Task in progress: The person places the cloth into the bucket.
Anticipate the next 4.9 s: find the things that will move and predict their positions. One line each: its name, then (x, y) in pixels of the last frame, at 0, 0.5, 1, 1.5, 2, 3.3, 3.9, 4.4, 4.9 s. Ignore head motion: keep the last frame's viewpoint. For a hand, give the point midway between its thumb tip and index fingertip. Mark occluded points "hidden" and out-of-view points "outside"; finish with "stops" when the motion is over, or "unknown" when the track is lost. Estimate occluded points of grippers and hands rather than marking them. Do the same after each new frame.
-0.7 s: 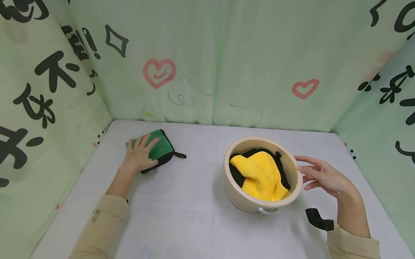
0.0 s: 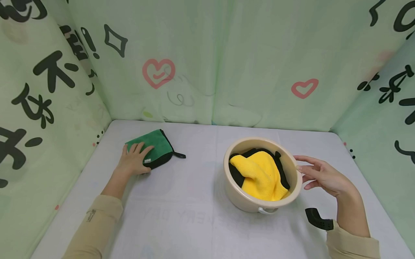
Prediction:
green cloth with black trim: (151, 149) (151, 148) (152, 147) (151, 146) (156, 143) (230, 137) (262, 158) (269, 166) (270, 166)
left hand: (158, 156) (160, 156) (161, 154) (161, 152) (162, 147) (228, 137) (265, 160) (271, 168) (271, 175)

